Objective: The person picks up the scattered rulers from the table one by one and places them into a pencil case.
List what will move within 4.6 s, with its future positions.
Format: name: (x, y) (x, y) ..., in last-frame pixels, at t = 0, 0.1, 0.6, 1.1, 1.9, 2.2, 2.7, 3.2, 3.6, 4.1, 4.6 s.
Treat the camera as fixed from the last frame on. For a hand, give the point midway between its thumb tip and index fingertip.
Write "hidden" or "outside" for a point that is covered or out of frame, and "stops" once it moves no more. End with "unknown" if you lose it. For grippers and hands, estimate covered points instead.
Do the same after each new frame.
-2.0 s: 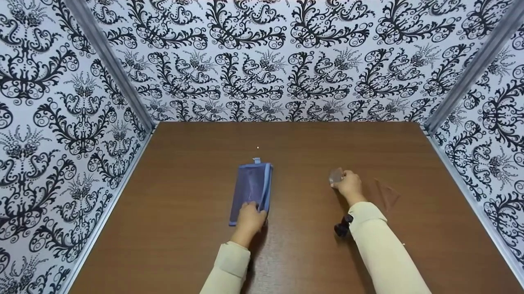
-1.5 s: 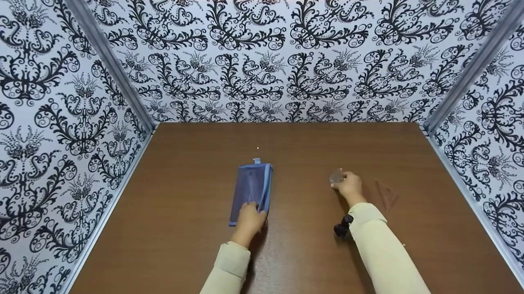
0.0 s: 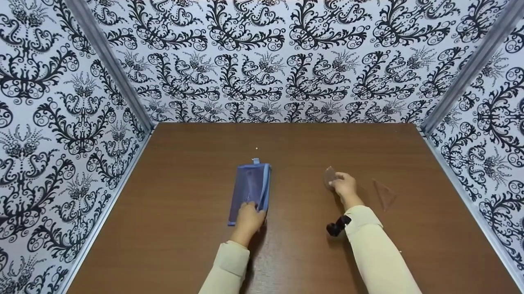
clear plastic protractor: (329, 177) (329, 177) (327, 178) (323, 178) (315, 179) (310, 179) (300, 181) (292, 182) (288, 185) (279, 189) (276, 192)
right hand: (334, 181) (334, 181) (331, 181) (328, 181) (321, 181) (316, 182) (305, 185) (297, 187) (293, 189) (284, 192) (280, 195)

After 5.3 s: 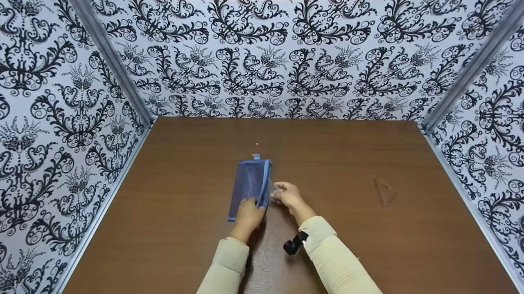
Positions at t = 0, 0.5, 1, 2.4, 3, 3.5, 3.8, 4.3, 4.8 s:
clear plastic protractor: (272, 190) (269, 193) (267, 193) (260, 192) (257, 191) (254, 190) stops
right hand: (274, 193) (271, 196) (269, 196) (267, 196) (265, 196) (266, 197) (266, 197) (265, 199) (263, 199)

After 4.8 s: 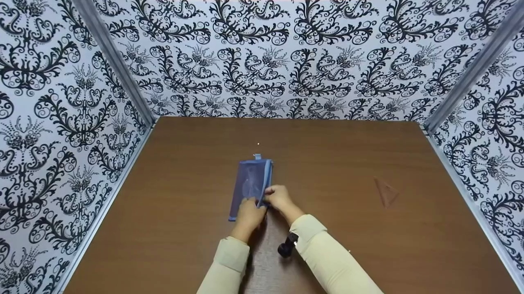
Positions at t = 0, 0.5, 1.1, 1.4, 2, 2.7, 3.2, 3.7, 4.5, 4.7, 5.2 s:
right hand: (264, 199) (266, 197) (271, 193) (275, 192) (283, 187) (289, 181) (295, 180) (304, 179) (327, 178) (334, 177) (349, 176)

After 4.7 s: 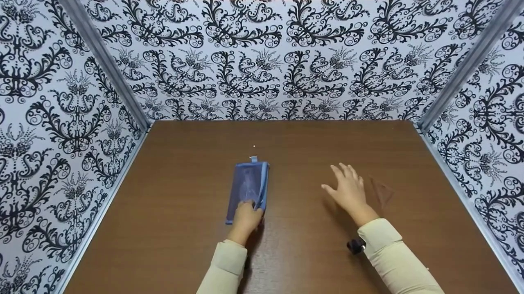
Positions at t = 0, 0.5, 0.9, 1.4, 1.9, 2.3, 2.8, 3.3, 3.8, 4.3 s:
right hand: (330, 178) (345, 176) (354, 176) (363, 179) (371, 180) (376, 181) (381, 183) (386, 185) (389, 189) (390, 191)

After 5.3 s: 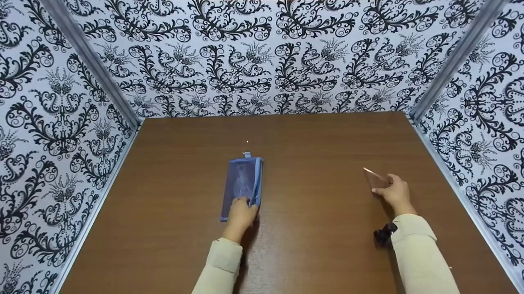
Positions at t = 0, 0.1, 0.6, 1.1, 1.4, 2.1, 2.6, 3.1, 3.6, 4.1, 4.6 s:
clear triangular ruler: (376, 181) (376, 181) (376, 181) (376, 180) (377, 180) (378, 180) (380, 180) (378, 180) (375, 179) (368, 174) (360, 171)
right hand: (383, 185) (383, 185) (383, 186) (382, 186) (382, 186) (387, 184) (389, 184) (387, 181) (384, 178) (379, 176) (370, 174)

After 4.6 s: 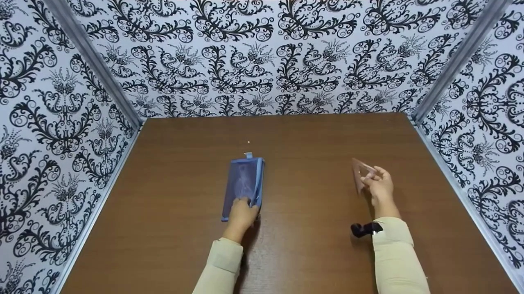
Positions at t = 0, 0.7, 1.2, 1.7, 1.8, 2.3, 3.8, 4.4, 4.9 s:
clear triangular ruler: (361, 172) (350, 171) (341, 170) (332, 170) (330, 169) (318, 171) (291, 173) (283, 177) (276, 183)
right hand: (371, 175) (360, 173) (351, 171) (342, 171) (339, 170) (327, 170) (299, 172) (290, 177) (282, 183)

